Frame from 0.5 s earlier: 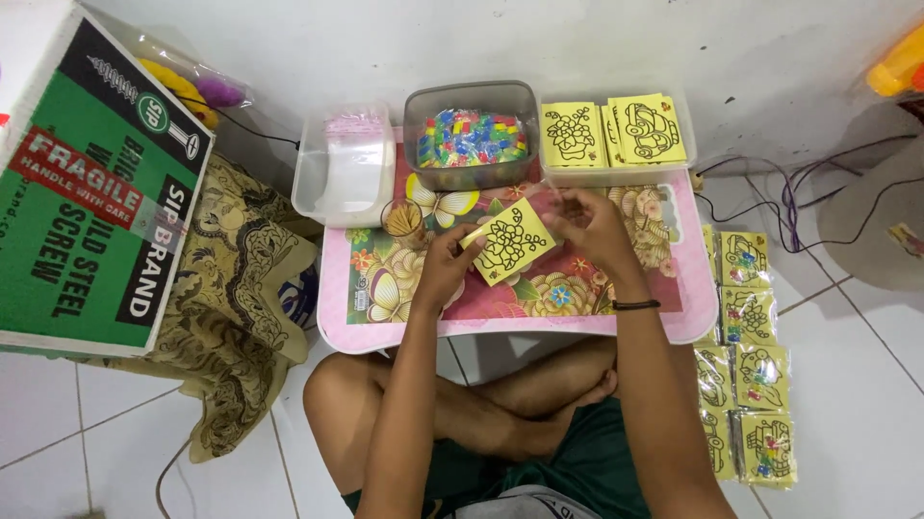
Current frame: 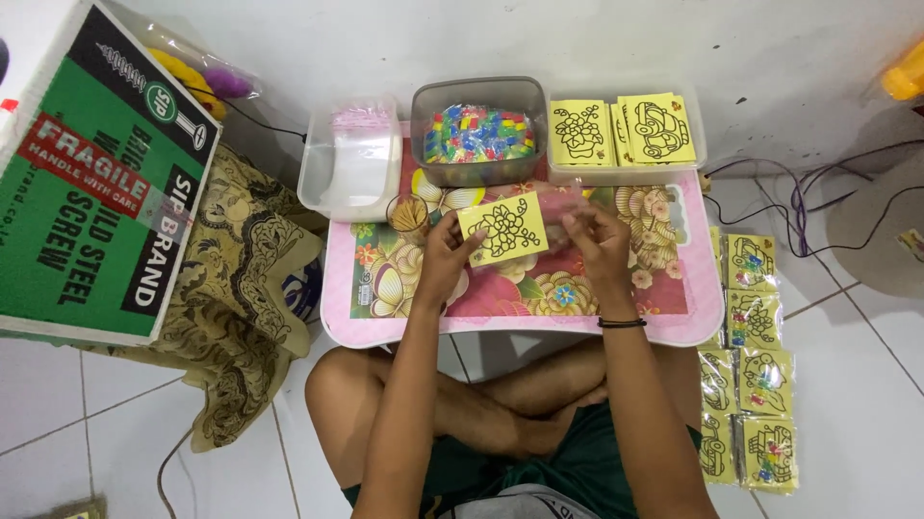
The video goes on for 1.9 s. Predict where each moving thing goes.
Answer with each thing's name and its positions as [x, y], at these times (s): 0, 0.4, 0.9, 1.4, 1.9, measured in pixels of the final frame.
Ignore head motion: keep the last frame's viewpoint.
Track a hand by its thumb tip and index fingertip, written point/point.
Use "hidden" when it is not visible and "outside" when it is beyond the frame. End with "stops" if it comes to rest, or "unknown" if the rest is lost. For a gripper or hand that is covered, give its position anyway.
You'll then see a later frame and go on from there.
small colorful packet: hidden hidden hidden [462, 142] [508, 131]
right hand: [567, 215]/[568, 220] [575, 217]/[561, 223] [498, 154]/[494, 151] [468, 155]/[470, 153] [493, 133]/[492, 127]

